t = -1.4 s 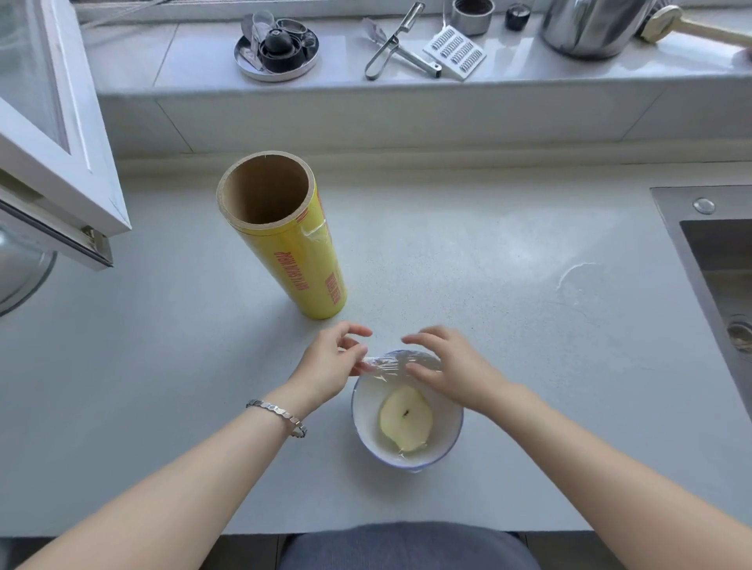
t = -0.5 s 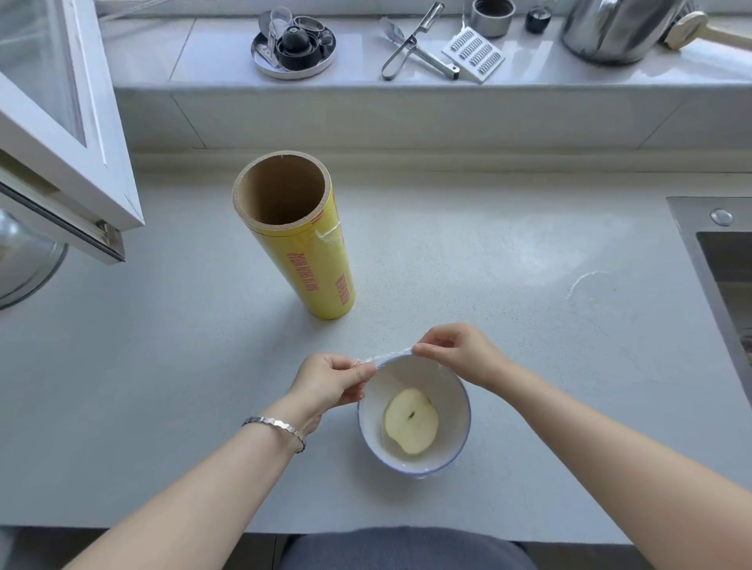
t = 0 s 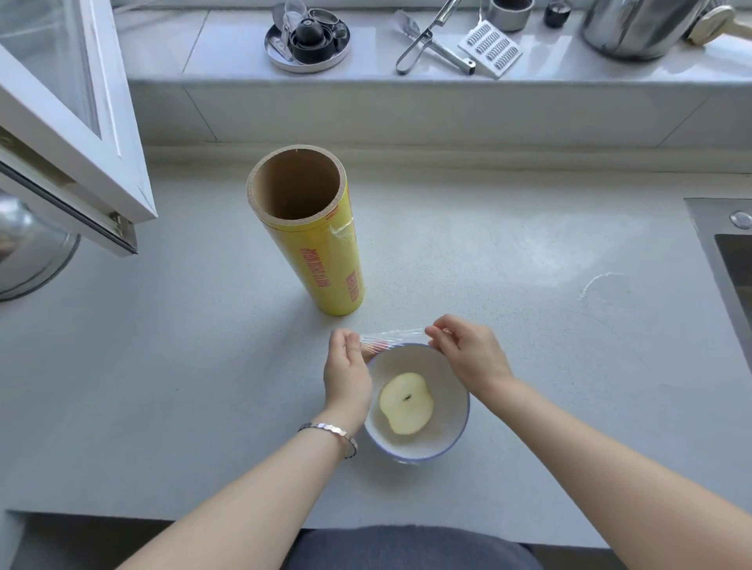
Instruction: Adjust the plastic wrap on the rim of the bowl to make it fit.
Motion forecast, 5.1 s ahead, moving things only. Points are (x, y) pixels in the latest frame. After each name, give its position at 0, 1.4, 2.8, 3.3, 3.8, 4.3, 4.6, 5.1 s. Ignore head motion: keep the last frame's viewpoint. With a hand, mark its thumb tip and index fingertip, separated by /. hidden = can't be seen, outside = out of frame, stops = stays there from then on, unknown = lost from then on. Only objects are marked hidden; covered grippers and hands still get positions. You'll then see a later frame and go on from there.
white blue-rimmed bowl with pear half: (411, 402) (399, 414) (401, 401) (404, 398) (398, 393) (402, 396) stops
clear plastic wrap sheet: (409, 389) (410, 408) (417, 398) (428, 392) (411, 387) (419, 392) stops
left hand: (349, 331)/(360, 342) (427, 475)/(400, 349) (426, 458)/(416, 333) (435, 456)/(421, 334) (453, 420)/(376, 333) (415, 459)/(431, 339) (420, 456)/(426, 337) (433, 453)/(422, 336)
right hand: (429, 326)/(429, 335) (433, 350)/(437, 366) (461, 365)/(458, 378) (486, 359)/(486, 374) (473, 370)/(448, 394) (467, 371)/(462, 380) (487, 358)/(483, 367) (476, 346)/(476, 356)

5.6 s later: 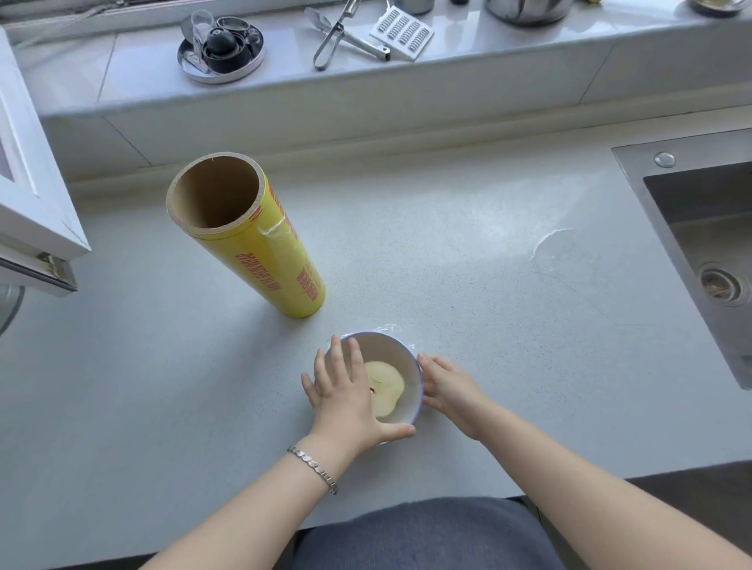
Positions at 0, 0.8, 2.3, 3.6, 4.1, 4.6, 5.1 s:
clear plastic wrap sheet: (378, 380) (384, 379) (379, 383) (393, 378) (399, 377) (387, 376) (384, 390)
left hand: (415, 425)/(348, 333) (400, 436)/(378, 328) (420, 420)/(348, 334) (406, 437)/(389, 320) (409, 436)/(387, 320) (428, 417)/(358, 323) (407, 452)/(360, 336)
right hand: (416, 355)/(404, 364) (426, 331)/(422, 347) (413, 373)/(405, 383) (426, 350)/(436, 375) (443, 347)/(461, 369) (446, 335)/(427, 366) (426, 376)/(421, 391)

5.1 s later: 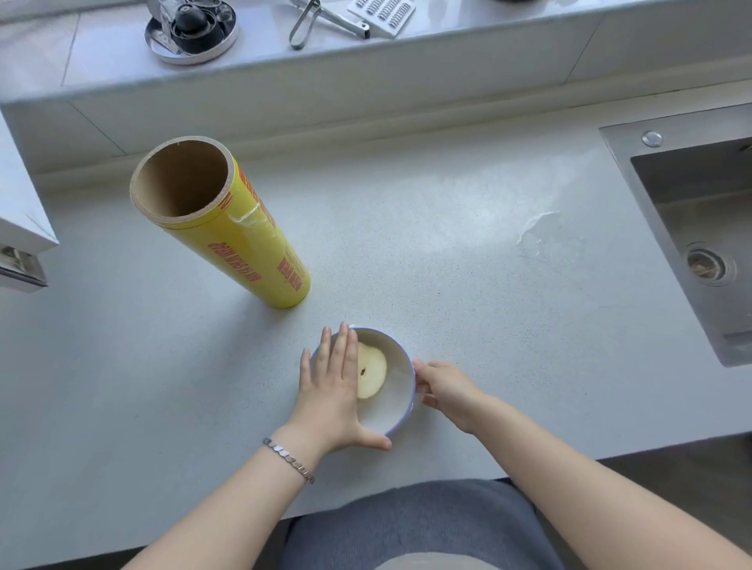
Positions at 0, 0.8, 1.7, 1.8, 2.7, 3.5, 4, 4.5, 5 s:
white blue-rimmed bowl with pear half: (361, 383) (365, 380) (358, 378) (359, 377) (365, 385) (361, 434) (365, 443) (371, 438) (362, 422)
clear plastic wrap sheet: (370, 378) (381, 376) (373, 372) (375, 372) (365, 382) (366, 423) (374, 429) (379, 430) (365, 418)
left hand: (394, 440)/(345, 326) (398, 428)/(344, 322) (390, 429)/(345, 316) (390, 428)/(344, 318) (336, 317)/(340, 354) (350, 374)/(361, 375) (361, 392)/(368, 379) (357, 406)/(360, 368) (342, 388)/(350, 362)
right hand: (414, 363)/(408, 378) (435, 338)/(432, 347) (427, 354)/(426, 366) (429, 352)/(429, 362) (399, 351)/(387, 363) (375, 351)/(385, 363) (389, 333)/(399, 342) (373, 363)/(383, 369) (390, 424)/(360, 362)

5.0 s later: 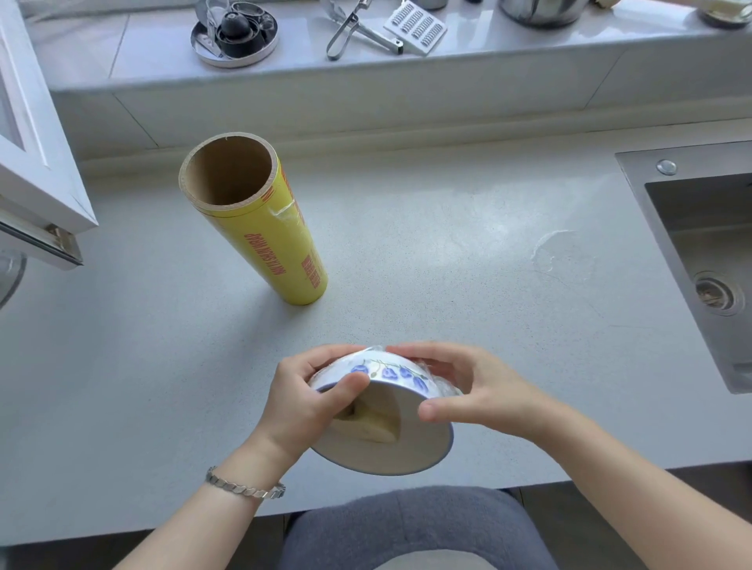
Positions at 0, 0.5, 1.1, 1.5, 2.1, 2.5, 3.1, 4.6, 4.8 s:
white blue-rimmed bowl with pear half: (382, 413) (395, 430) (392, 426) (393, 429) (390, 418) (387, 419) (388, 421) (396, 426) (401, 429)
clear plastic wrap sheet: (385, 409) (397, 427) (395, 421) (398, 421) (392, 414) (387, 416) (388, 419) (398, 420) (404, 424)
left hand: (366, 377)/(372, 355) (391, 370)/(409, 336) (388, 372)/(395, 372) (392, 383)/(393, 374) (369, 368)/(382, 357) (371, 373)/(378, 356) (352, 337)/(383, 346) (391, 374)/(402, 367) (389, 370)/(406, 365)
right hand: (412, 414)/(382, 357) (409, 404)/(397, 356) (402, 364)/(413, 374) (407, 343)/(424, 355) (437, 320)/(422, 323) (406, 352)/(373, 355) (423, 384)/(404, 391) (408, 342)/(423, 356) (397, 350)/(409, 365)

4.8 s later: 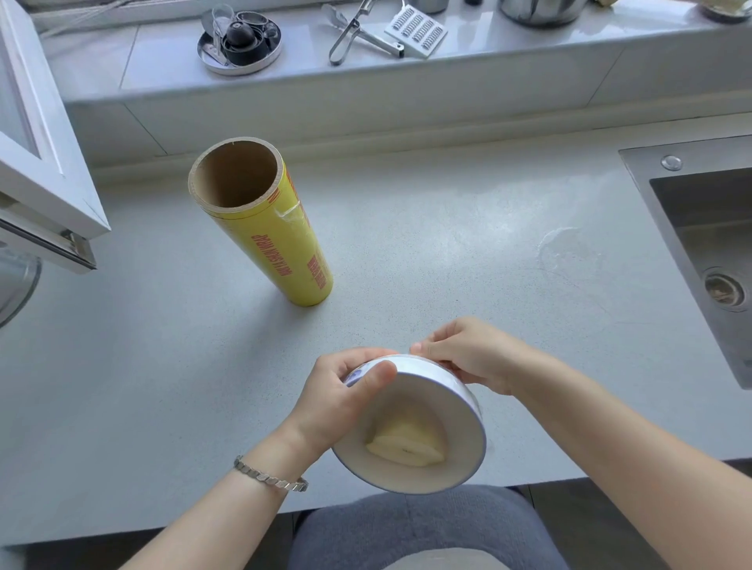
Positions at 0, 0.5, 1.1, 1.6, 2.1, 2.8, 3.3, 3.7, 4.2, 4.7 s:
white blue-rimmed bowl with pear half: (408, 424) (402, 423) (407, 403) (414, 413) (405, 407) (405, 420) (407, 425) (409, 422) (397, 410) (389, 399)
clear plastic wrap sheet: (410, 420) (403, 419) (410, 401) (414, 410) (407, 404) (410, 413) (411, 419) (411, 417) (397, 407) (391, 396)
left hand: (395, 366)/(411, 361) (383, 362)/(399, 359) (368, 326)/(386, 357) (412, 328)/(400, 355) (388, 352)/(396, 353) (392, 356)/(405, 361) (401, 363)/(407, 368) (394, 355)/(411, 360) (381, 338)/(393, 357) (366, 331)/(375, 357)
right hand: (403, 348)/(415, 362) (421, 335)/(404, 328) (431, 353)/(404, 356) (414, 333)/(412, 345) (419, 345)/(427, 354) (423, 331)/(431, 351) (412, 351)/(449, 366) (398, 339)/(412, 359) (411, 327)/(370, 336) (425, 341)/(430, 359)

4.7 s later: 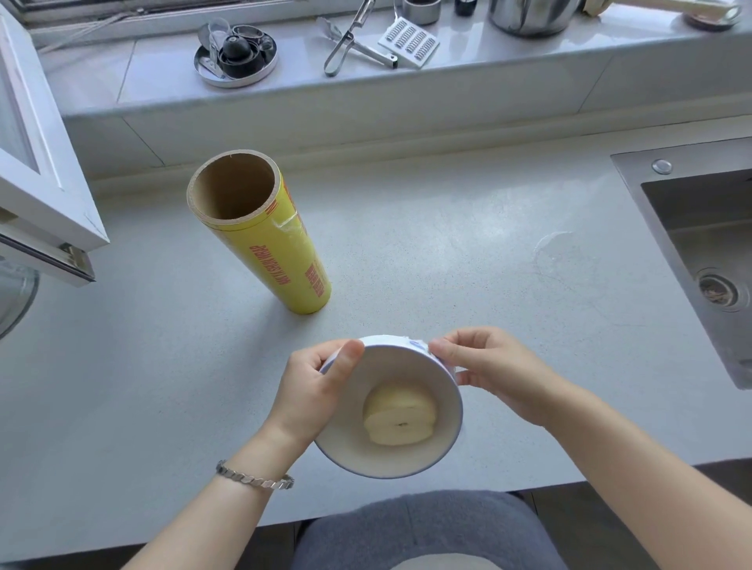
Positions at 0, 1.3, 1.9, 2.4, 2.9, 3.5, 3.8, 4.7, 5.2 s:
white blue-rimmed bowl with pear half: (388, 407) (383, 400) (386, 411) (396, 424) (394, 413) (382, 387) (390, 386) (403, 424) (402, 417)
clear plastic wrap sheet: (390, 403) (385, 398) (389, 407) (398, 420) (394, 410) (388, 386) (394, 384) (405, 419) (404, 413)
left hand: (364, 339)/(373, 364) (342, 344)/(371, 340) (351, 352)/(376, 348) (369, 368)/(389, 361) (362, 347)/(385, 355) (320, 319)/(356, 349) (324, 329)/(364, 337) (396, 343)/(395, 382) (390, 367)/(394, 350)
right hand: (422, 348)/(428, 366) (418, 386)/(407, 363) (409, 333)/(393, 343) (394, 348)/(405, 370) (417, 338)/(375, 342) (427, 340)/(396, 358) (428, 363)/(408, 349) (399, 346)/(413, 353) (394, 341)/(401, 358)

